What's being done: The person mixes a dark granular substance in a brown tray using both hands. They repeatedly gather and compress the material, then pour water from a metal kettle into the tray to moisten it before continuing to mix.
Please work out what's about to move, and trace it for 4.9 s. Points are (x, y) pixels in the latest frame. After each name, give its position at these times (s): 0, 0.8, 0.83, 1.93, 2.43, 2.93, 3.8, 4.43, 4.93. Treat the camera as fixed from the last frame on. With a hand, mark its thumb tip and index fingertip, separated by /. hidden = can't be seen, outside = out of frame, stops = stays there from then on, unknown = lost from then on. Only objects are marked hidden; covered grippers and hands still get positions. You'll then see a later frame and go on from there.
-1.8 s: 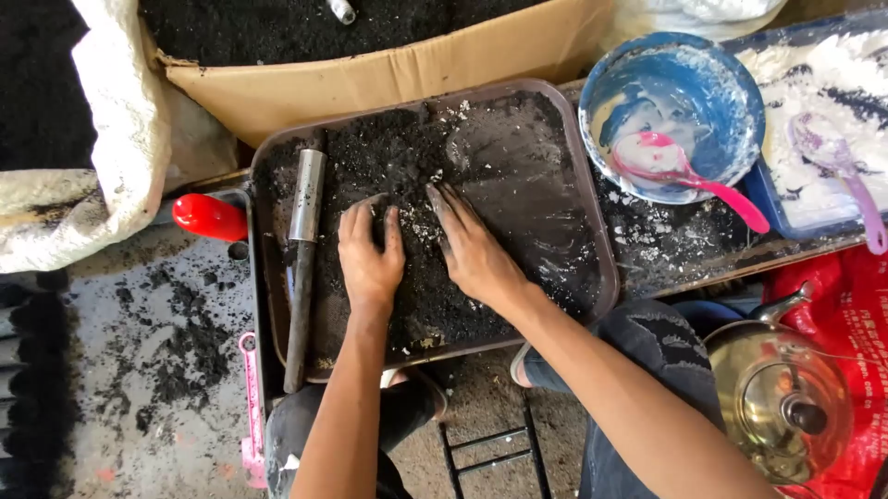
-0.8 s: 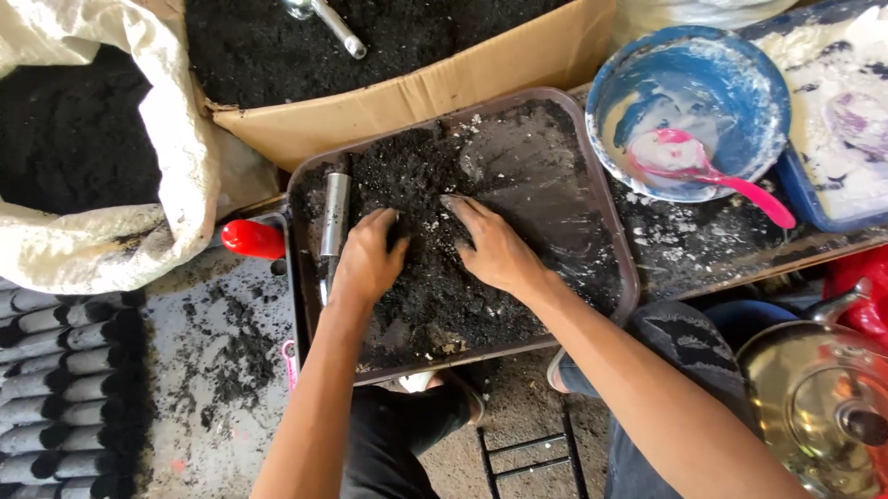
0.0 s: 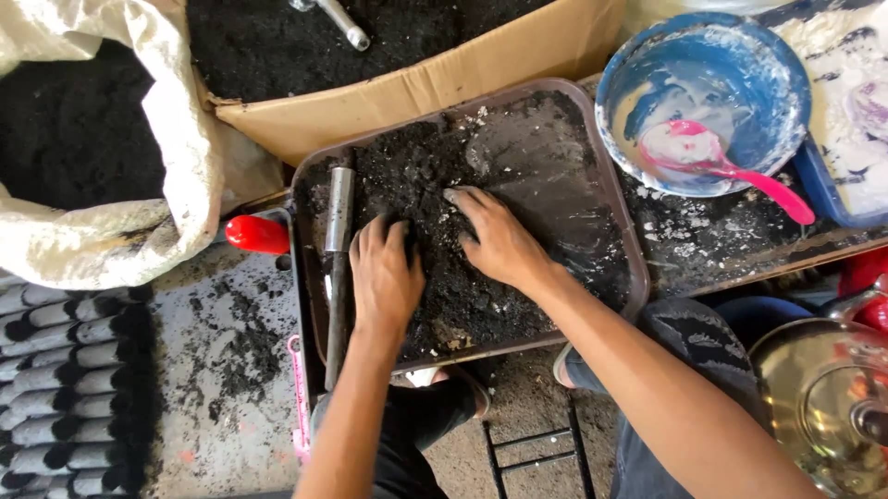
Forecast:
pile of dark granular mixture: (437, 236) (432, 235) (434, 236) (446, 239) (447, 240) (450, 239) (423, 245) stops
left hand: (418, 252)/(402, 228) (397, 192)/(387, 172) (401, 187)/(390, 161) (415, 204)/(421, 191) (421, 194)/(422, 198) (421, 196)/(416, 211) (386, 202)/(403, 201) (386, 201)/(403, 202) (379, 199)/(397, 195)
right hand: (466, 237)/(451, 196) (478, 235)/(466, 192) (479, 238)/(467, 193) (479, 301)/(473, 210) (516, 297)/(503, 222) (527, 293)/(526, 282) (445, 218)/(435, 204) (442, 224)/(426, 211) (433, 220)/(435, 206)

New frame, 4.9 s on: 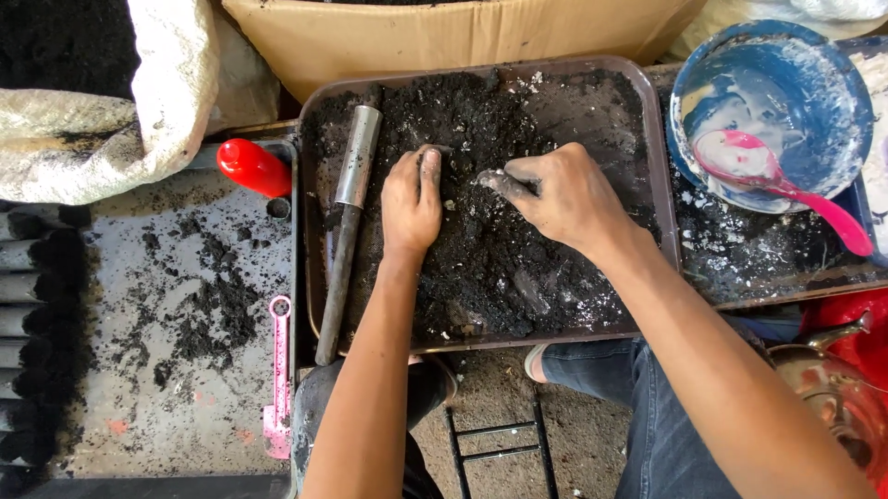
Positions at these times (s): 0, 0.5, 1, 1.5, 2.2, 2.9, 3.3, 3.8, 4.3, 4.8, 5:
pile of dark granular mixture: (469, 215) (488, 205) (504, 205) (491, 207) (492, 202) (479, 217) (458, 213) (458, 222) (491, 198) (498, 228) (504, 238)
left hand: (428, 152)/(438, 153) (448, 209)/(447, 187) (464, 211)/(467, 201) (448, 192)/(432, 191) (445, 144)/(429, 97) (468, 115)/(463, 94) (385, 164)/(345, 112) (364, 166)/(329, 127) (440, 153)/(403, 114) (517, 230)/(485, 157) (532, 246)/(519, 178)
right hand: (497, 188)/(497, 172) (531, 184)/(523, 164) (545, 174)/(538, 151) (521, 212)/(508, 185) (522, 149)/(526, 111) (479, 107)/(474, 88) (436, 110)/(429, 101) (413, 125)/(399, 115) (498, 117)/(491, 92) (525, 247)/(516, 167) (570, 291)/(556, 259)

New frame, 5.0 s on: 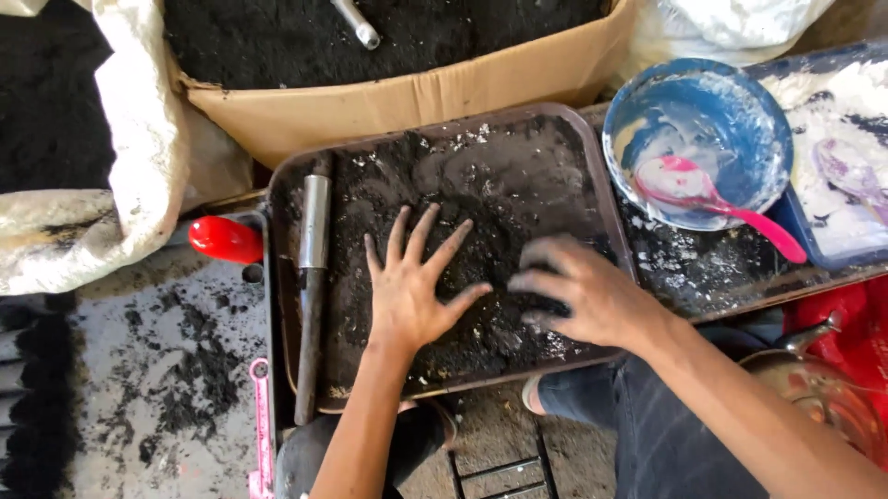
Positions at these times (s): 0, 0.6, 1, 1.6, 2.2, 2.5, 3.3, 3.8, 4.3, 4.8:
pile of dark granular mixture: (458, 274) (455, 274) (446, 262) (433, 266) (437, 264) (440, 265) (428, 262) (430, 260) (431, 261) (434, 249)
left hand: (482, 280)/(464, 218) (426, 252)/(422, 216) (440, 245)/(399, 205) (418, 239)/(410, 224) (421, 229)/(408, 205) (418, 232)/(403, 208) (397, 220)/(395, 205) (395, 218)/(394, 203) (383, 217)/(375, 201) (386, 217)/(374, 201)
right hand: (527, 318)/(511, 288) (473, 264)/(494, 277) (441, 320)/(451, 208) (444, 272)/(439, 217) (458, 277)/(447, 208) (454, 263)/(438, 225) (439, 322)/(438, 227) (440, 250)/(436, 229) (460, 268)/(449, 220) (474, 304)/(459, 270)

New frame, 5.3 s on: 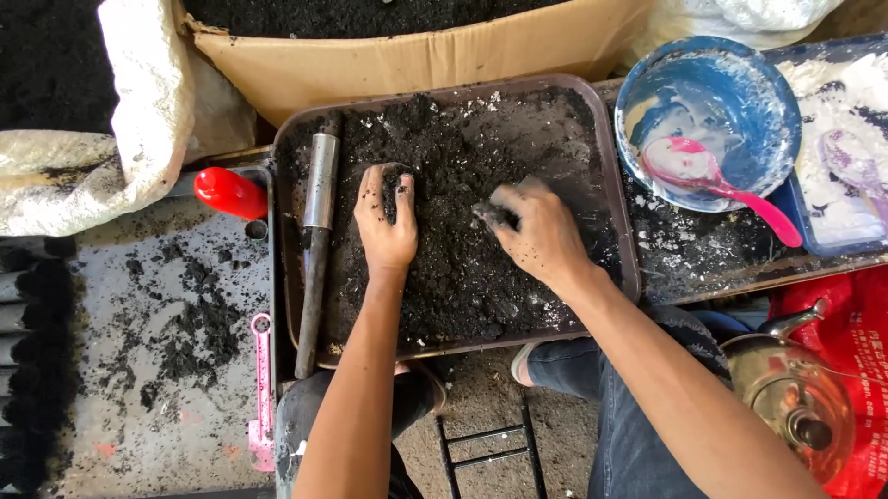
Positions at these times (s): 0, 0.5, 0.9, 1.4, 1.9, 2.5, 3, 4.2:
pile of dark granular mixture: (447, 222) (452, 219) (457, 220) (436, 223) (446, 230) (427, 245) (430, 251) (472, 248)
left hand: (405, 178)/(388, 160) (404, 182)/(394, 165) (414, 185)/(395, 148) (426, 154)/(433, 141) (408, 229)/(410, 206) (377, 222)/(380, 206) (394, 226)/(387, 202) (415, 345)/(404, 320)
right hand: (486, 216)/(490, 189) (481, 230)/(474, 212) (506, 204)/(515, 171) (431, 244)/(480, 177) (480, 190)/(468, 166) (412, 185)/(409, 173) (431, 211)/(419, 196) (531, 282)/(525, 260)

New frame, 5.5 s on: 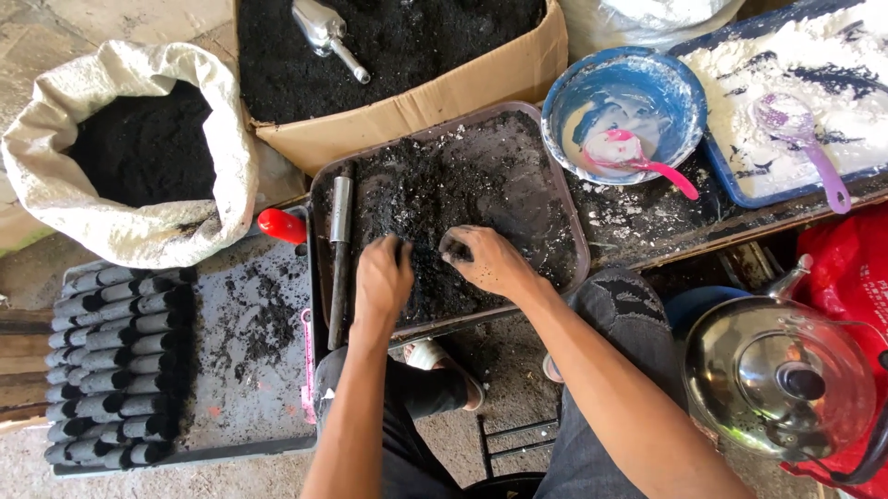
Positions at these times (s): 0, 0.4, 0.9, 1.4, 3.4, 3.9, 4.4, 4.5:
steel kettle with black handle: (780, 374) (780, 374) (780, 374) (758, 374) hidden hidden (639, 178) (631, 178)
pile of dark granular mixture: (425, 233) (424, 228) (446, 229) (409, 227) stops
left hand: (410, 238)/(405, 242) (408, 213)/(404, 219) (434, 273)/(414, 249) (400, 374)/(420, 345) (322, 251)/(314, 235) stops
right hand: (447, 256)/(443, 244) (450, 251)/(448, 241) (471, 258)/(465, 233) (855, 416)/outside unknown

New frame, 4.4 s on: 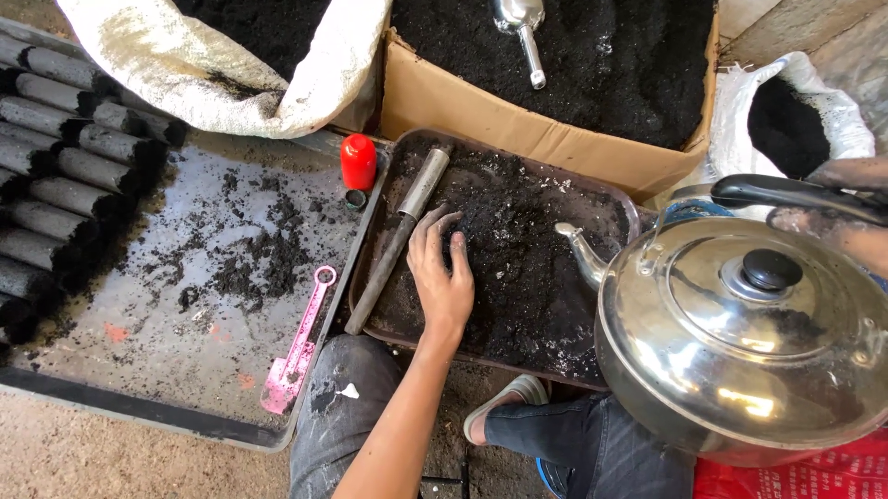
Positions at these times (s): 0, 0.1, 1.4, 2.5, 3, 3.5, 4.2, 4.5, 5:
steel kettle with black handle: (742, 333) (738, 329) (728, 338) (721, 342) outside outside outside outside (727, 490)
left hand: (456, 236)/(458, 219) (455, 235)/(456, 219) (454, 238)/(447, 219) (454, 238)/(449, 218) (466, 242)/(457, 223) (483, 252)/(476, 233) (485, 252)/(478, 233) (487, 249)/(475, 230) (492, 251)/(474, 216)
right hand: (783, 227)/(793, 226) (784, 220)/(808, 162) (758, 242)/(785, 252) (791, 261)/(797, 264) unknown

